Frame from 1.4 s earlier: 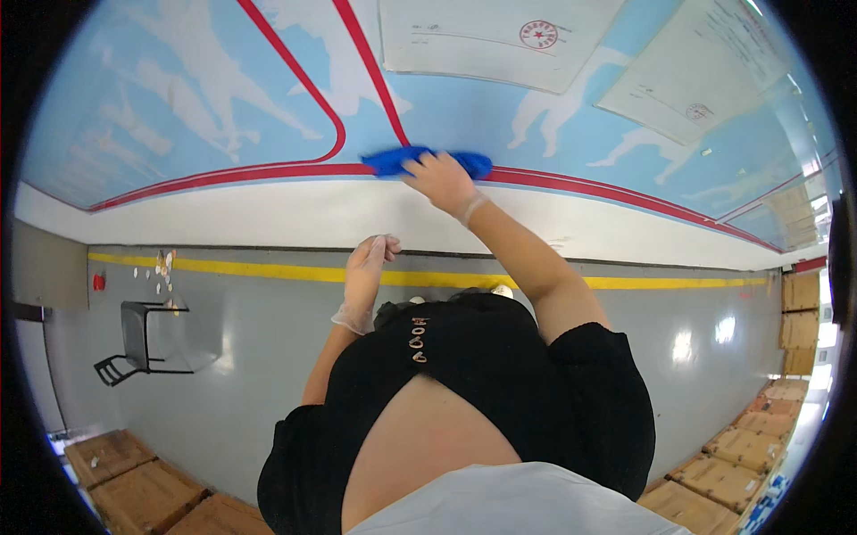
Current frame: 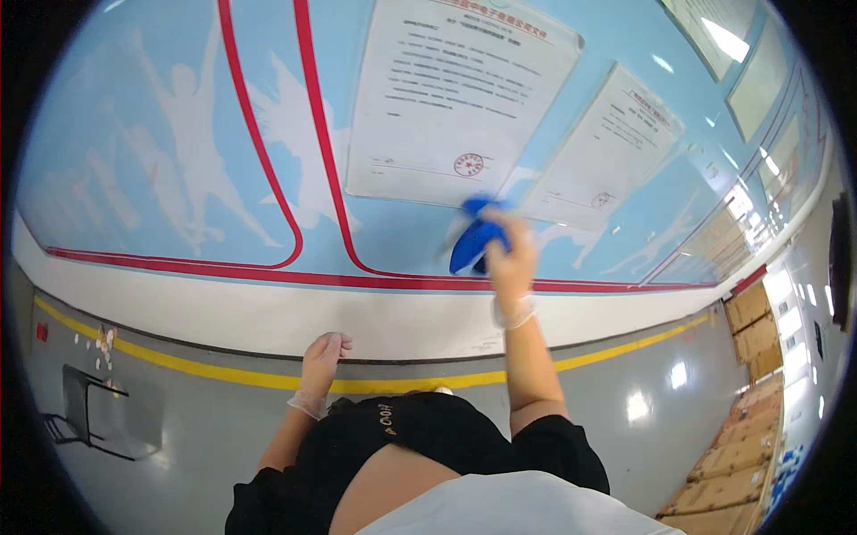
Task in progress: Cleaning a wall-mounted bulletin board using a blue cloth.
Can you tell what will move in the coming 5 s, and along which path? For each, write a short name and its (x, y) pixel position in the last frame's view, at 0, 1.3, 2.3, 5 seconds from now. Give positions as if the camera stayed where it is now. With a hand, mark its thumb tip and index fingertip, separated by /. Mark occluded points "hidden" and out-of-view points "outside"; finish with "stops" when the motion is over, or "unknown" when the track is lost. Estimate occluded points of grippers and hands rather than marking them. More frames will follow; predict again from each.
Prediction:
blue cloth: (478, 238) outside hidden hidden
left hand: (335, 338)/(347, 342) (311, 357)/(324, 355) (195, 304)/(206, 305) (188, 339)/(196, 339)
right hand: (500, 242)/(494, 215) outside unknown

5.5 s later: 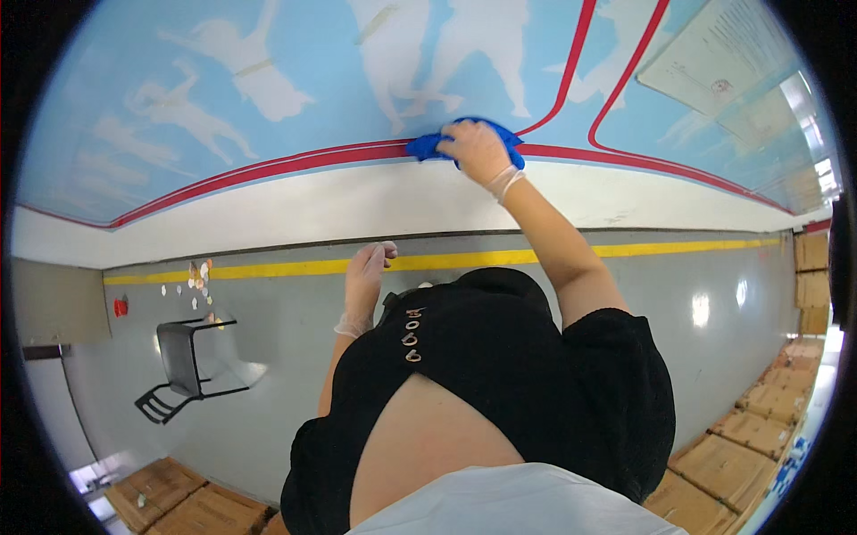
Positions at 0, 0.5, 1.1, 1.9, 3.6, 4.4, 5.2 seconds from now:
blue cloth: (462, 142) (533, 155) (600, 172) (470, 56) hidden (182, 120) hidden
left hand: (380, 251)/(391, 250) (387, 241)/(398, 241) (352, 257)/(364, 256) (384, 322)/(395, 321) (243, 270)/(250, 269) (253, 261)/(262, 260) (251, 267)/(254, 263)
right hand: (454, 148)/(440, 145) outside (620, 172)/(628, 164) (487, 43)/(465, 23) unknown

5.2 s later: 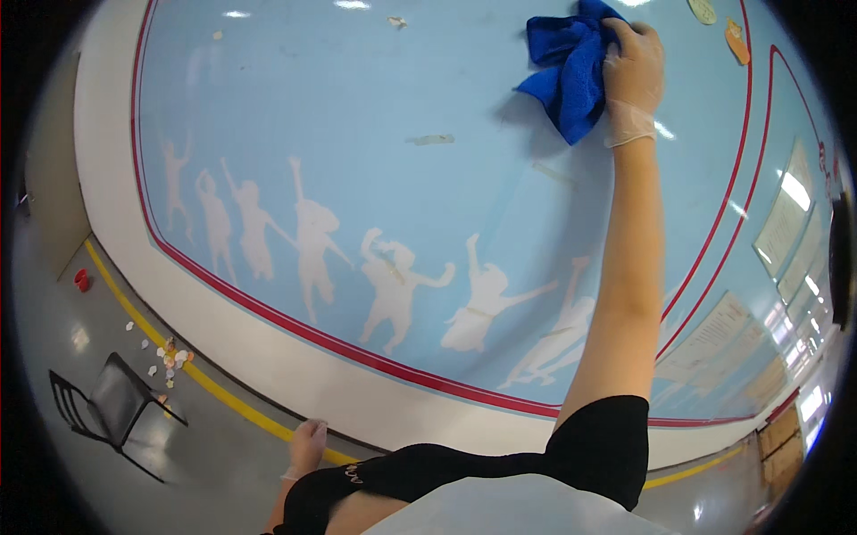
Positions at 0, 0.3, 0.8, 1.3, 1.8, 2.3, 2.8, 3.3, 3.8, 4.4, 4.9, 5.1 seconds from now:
blue cloth: (570, 67) (583, 35) (385, 226) (419, 222) (411, 221) (408, 222) (412, 223) (413, 226) stops
left hand: (322, 425)/(323, 423) (320, 376)/(321, 370) (375, 240)/(349, 187) (416, 223)/(446, 210) (416, 228)/(441, 215) (410, 229)/(434, 215) (413, 228)/(435, 215) (409, 229)/(430, 215) (404, 230)/(427, 213) (411, 229)/(427, 216) (418, 234)/(437, 221) (412, 235)/(432, 223)
right hand: (619, 37)/(609, 15) outside (375, 143)/(356, 120) outside outside outside outside outside (739, 41)/(750, 44) outside outside outside

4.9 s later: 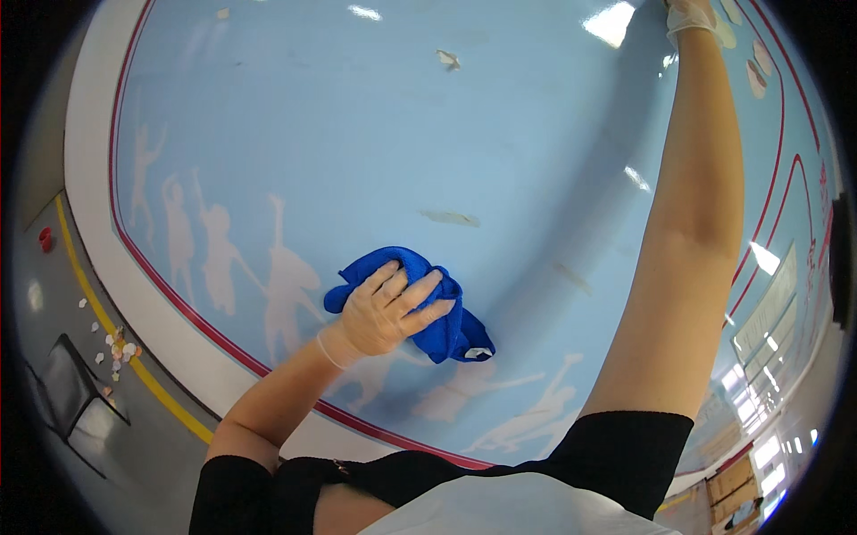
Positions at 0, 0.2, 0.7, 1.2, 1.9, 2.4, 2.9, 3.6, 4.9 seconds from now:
blue cloth: (412, 304) (405, 305) (405, 305) (412, 307) (408, 305) (409, 306) (414, 306) (316, 249) (312, 262)
left hand: (417, 314)/(442, 304) (410, 314)/(436, 305) (415, 315)/(442, 305) (423, 323)/(449, 309) (426, 329)/(453, 311) (431, 332)/(452, 310) (431, 330)/(444, 314) (333, 274)/(352, 250) (307, 277)/(327, 270)

